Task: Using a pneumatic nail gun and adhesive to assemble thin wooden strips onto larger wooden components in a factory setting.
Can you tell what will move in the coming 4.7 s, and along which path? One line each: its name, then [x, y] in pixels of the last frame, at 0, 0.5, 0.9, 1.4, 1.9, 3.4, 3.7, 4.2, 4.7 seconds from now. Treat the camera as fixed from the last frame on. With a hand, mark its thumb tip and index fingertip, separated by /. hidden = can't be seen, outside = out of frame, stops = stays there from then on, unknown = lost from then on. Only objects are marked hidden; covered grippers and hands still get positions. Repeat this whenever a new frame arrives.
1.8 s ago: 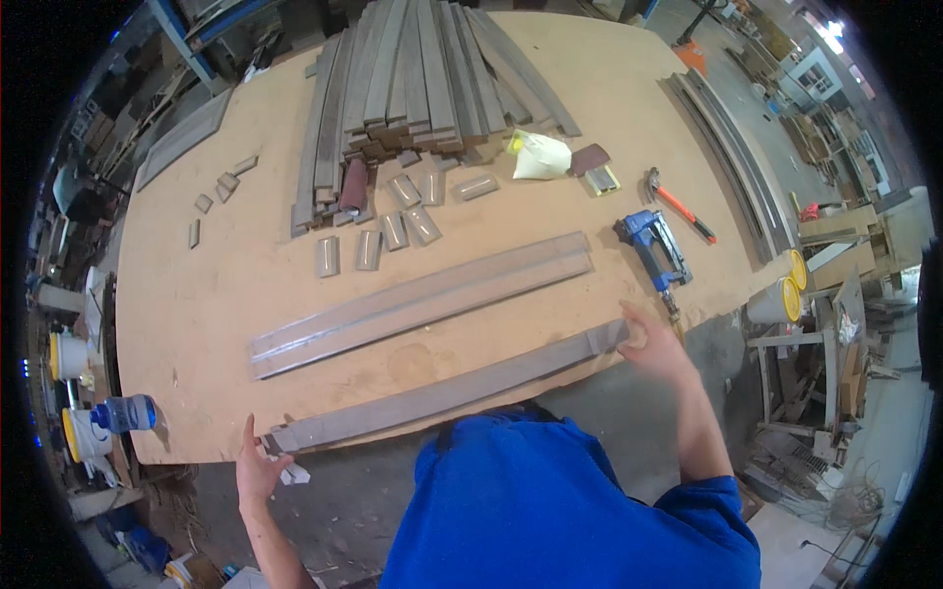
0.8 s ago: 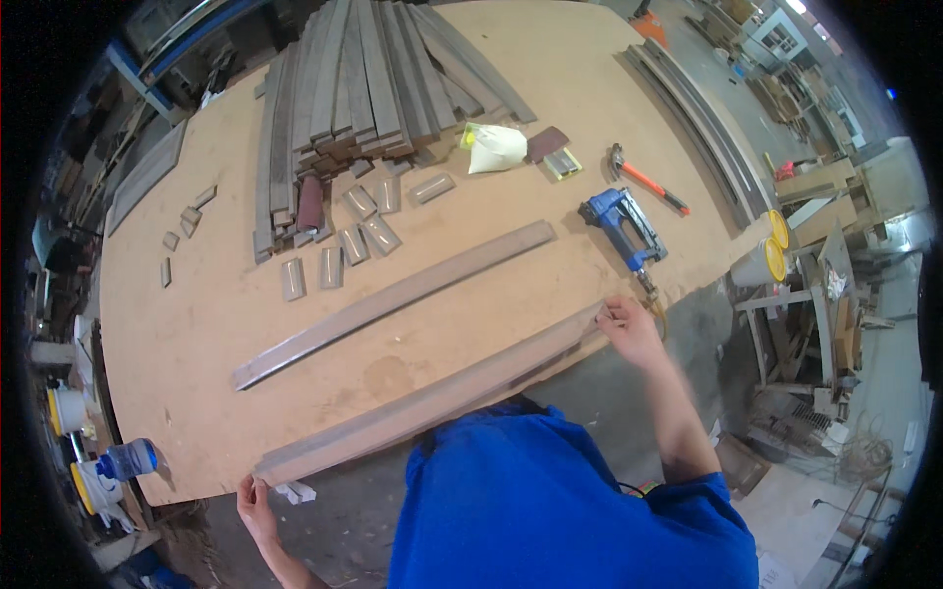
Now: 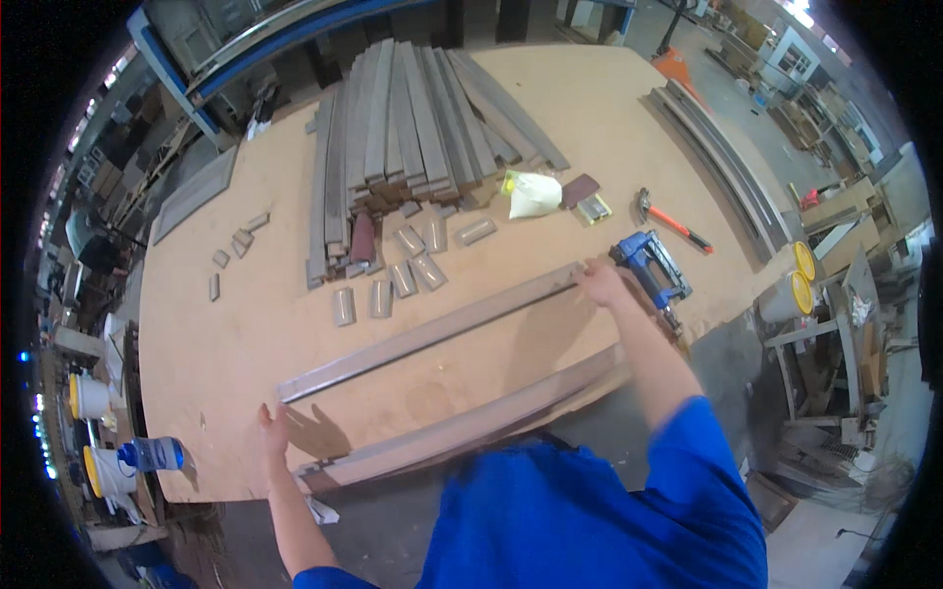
long gray-brown wooden strip: [430, 331] [460, 384] [473, 421] [470, 425] [473, 420] [741, 293] [736, 273] [705, 266] [744, 243]
left hand: [279, 403]/[259, 402] [247, 445]/[253, 446] [266, 494]/[258, 483] [276, 491]/[276, 482] [270, 478]/[286, 472] [690, 178]/[676, 188] [675, 158]/[665, 171] [663, 149]/[639, 145] [701, 209]/[719, 194]
right hand: [575, 271]/[585, 259] [635, 298]/[637, 296] [639, 344]/[646, 336] [630, 348]/[628, 336] [621, 336]/[617, 337] [795, 411]/[780, 415] [794, 382]/[775, 391] [791, 365]/[775, 368] [790, 332]/[798, 330]

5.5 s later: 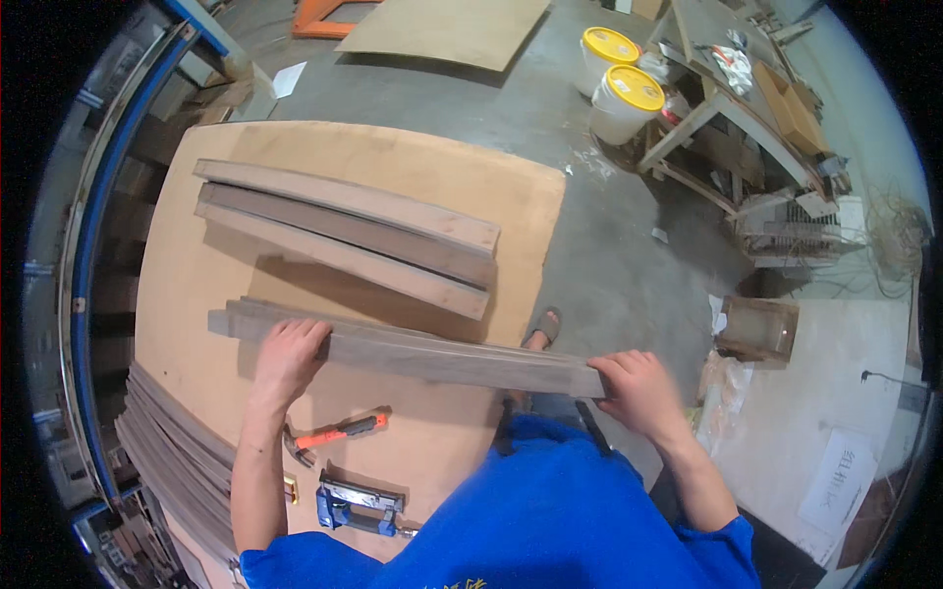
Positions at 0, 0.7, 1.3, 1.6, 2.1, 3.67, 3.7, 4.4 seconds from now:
long gray-brown wooden strip: [413, 358] [375, 242] [356, 225] [346, 215] [326, 215] hidden hidden hidden
left hand: [320, 352]/[327, 331] [319, 238]/[330, 215] [354, 232]/[332, 231] [350, 226]/[335, 227] [315, 215]/[303, 219] [320, 227]/[319, 225] [319, 223]/[316, 222] [342, 233]/[315, 234]
right hand: [602, 407]/[593, 363] [587, 337]/[582, 297] [540, 298]/[550, 258] [561, 289]/[561, 275] [521, 287]/[528, 268] [518, 299]/[509, 299] [518, 295]/[508, 293] [493, 292]/[509, 265]

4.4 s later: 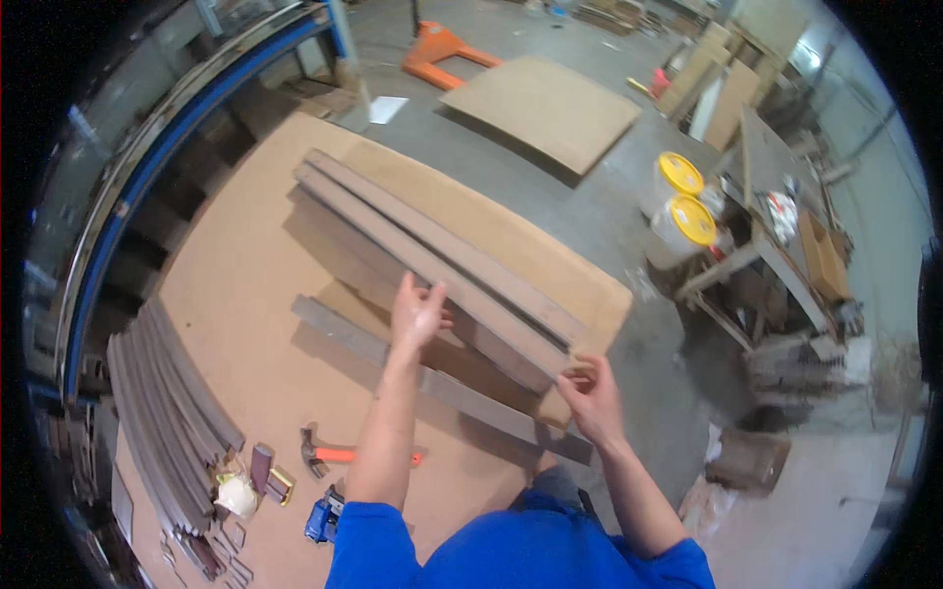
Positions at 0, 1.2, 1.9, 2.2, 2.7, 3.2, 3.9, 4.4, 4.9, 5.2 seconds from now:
long gray-brown wooden strip: [439, 386] [457, 394] [449, 399] [445, 359] [421, 296] [418, 291] [418, 287] [418, 287] hidden hidden
long gray-brown wooden strip: hidden hidden hidden [423, 385] [423, 385] [423, 385] [459, 396] [435, 381] [427, 323] [426, 310]
left hand: [442, 284]/[409, 273] [407, 372]/[387, 361] [396, 370]/[391, 358] [389, 322]/[383, 307] [400, 280]/[379, 268] [417, 293]/[401, 278] [405, 372]/[369, 362] [383, 351]/[395, 340] [396, 289]/[392, 283] [392, 283]/[390, 275]
right hand: [559, 379]/[575, 360] [624, 469]/[627, 450] [617, 500]/[626, 469] [618, 470]/[606, 465] [552, 404]/[555, 383] [553, 410]/[561, 380] [613, 483]/[626, 456] [612, 481]/[627, 451] [575, 433]/[566, 423] [567, 431]/[568, 406]

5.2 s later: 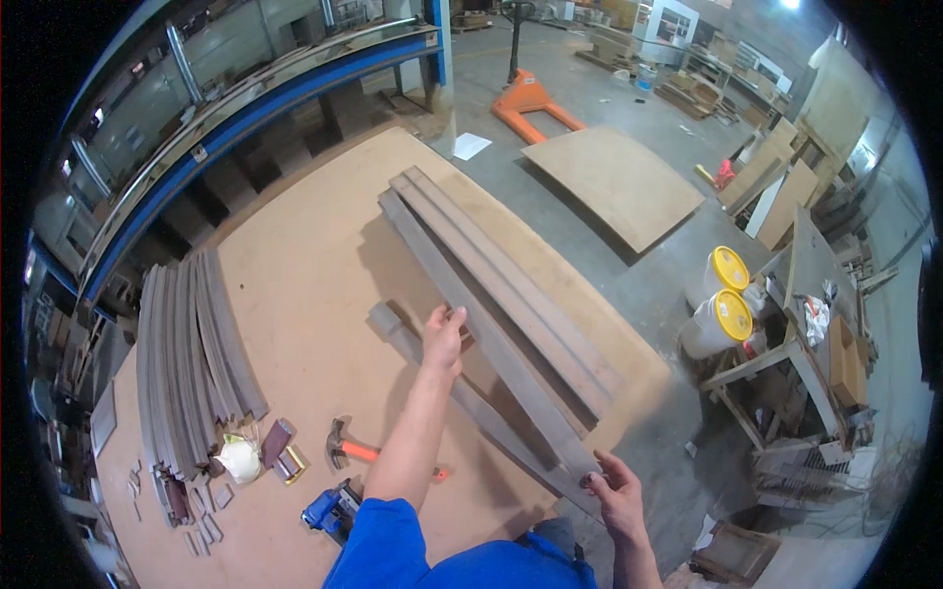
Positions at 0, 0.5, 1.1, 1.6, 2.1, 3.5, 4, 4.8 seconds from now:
long gray-brown wooden strip: [489, 340] [477, 327] [485, 313] [489, 322] [489, 322] hidden hidden hidden
long gray-brown wooden strip: [474, 405] [474, 405] [474, 405] [474, 405] [489, 424] [502, 315] hidden hidden
stack of assembled wooden strips: [501, 292] [501, 292] [501, 292] [501, 292] [501, 292] [517, 303] [499, 301] [476, 288]
left hand: [460, 308]/[457, 300] [441, 279]/[459, 276] [487, 331]/[464, 312] [479, 338]/[455, 324] [461, 399]/[438, 381] [541, 375]/[547, 376] [411, 198]/[386, 183] [415, 174]/[410, 193]
right hand: [589, 477]/[593, 456] [572, 479]/[575, 454] [608, 455]/[614, 440] [617, 490]/[633, 467] [615, 525]/[615, 512] [625, 373]/[611, 368] [645, 410]/[619, 401] [654, 391]/[638, 397]

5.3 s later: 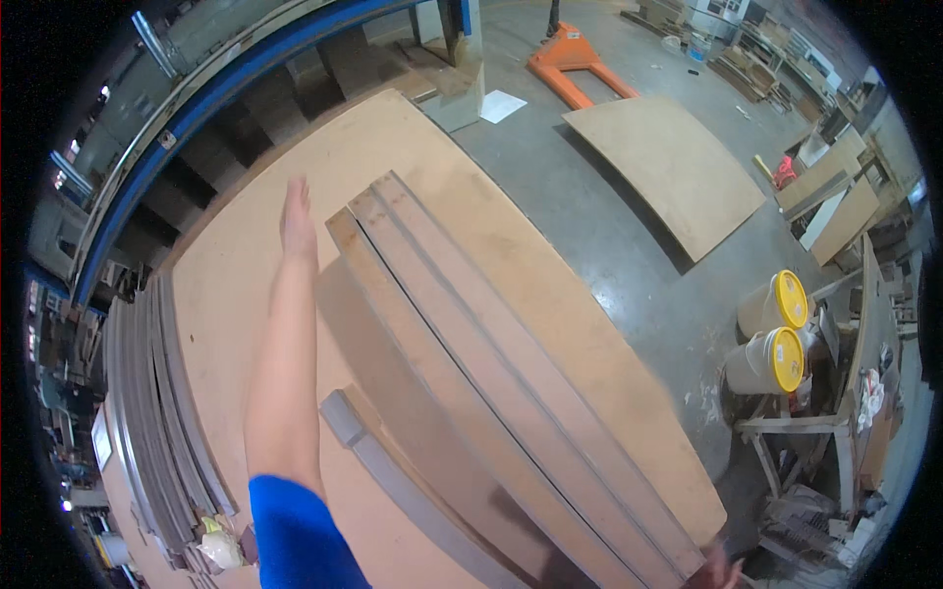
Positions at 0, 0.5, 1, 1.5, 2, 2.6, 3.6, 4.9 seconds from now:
long gray-brown wooden strip: [420, 507] [420, 507] [420, 507] [420, 507] [490, 485] [524, 535] [591, 361] [593, 398]
stack of assembled wooden strips: [508, 375] [506, 363] [519, 349] [556, 402] stops
left hand: [322, 185]/[330, 191] [403, 325]/[445, 304] [418, 317]/[447, 293] [433, 420]/[409, 394] [518, 567]/[492, 542] [521, 582]/[567, 577] [548, 556]/[525, 538] outside
right hand: [742, 549]/[733, 531] [542, 319]/[529, 329] [554, 318]/[550, 323] [627, 380]/[608, 363] outside outside [694, 533]/[707, 498] [678, 549]/[695, 517]

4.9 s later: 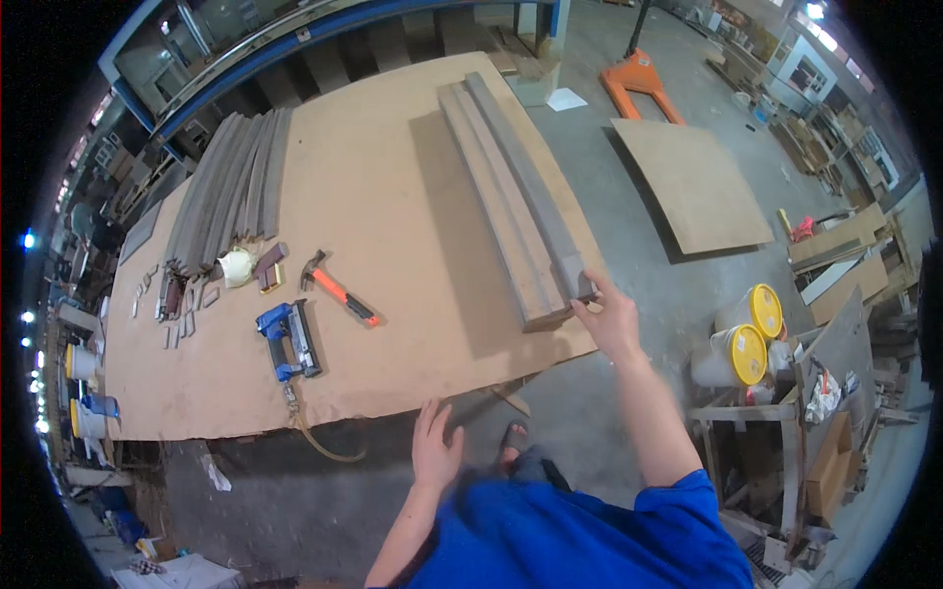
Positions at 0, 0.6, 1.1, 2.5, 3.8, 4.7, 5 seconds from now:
bunch of thin wooden strips: hidden hidden hidden [205, 218] [204, 391] stops
left hand: [459, 430]/[448, 408] [358, 560]/[368, 547] [268, 530]/[271, 528] [191, 378]/[202, 374] [189, 412]/[183, 388] [189, 393]/[186, 372] [195, 399]/[187, 371]
right hand: [575, 304]/[588, 273] [444, 419]/[448, 400] [263, 455]/[255, 444] [217, 295]/[213, 260] [233, 396]/[232, 367] [239, 374]/[241, 351] [238, 387]/[238, 357]

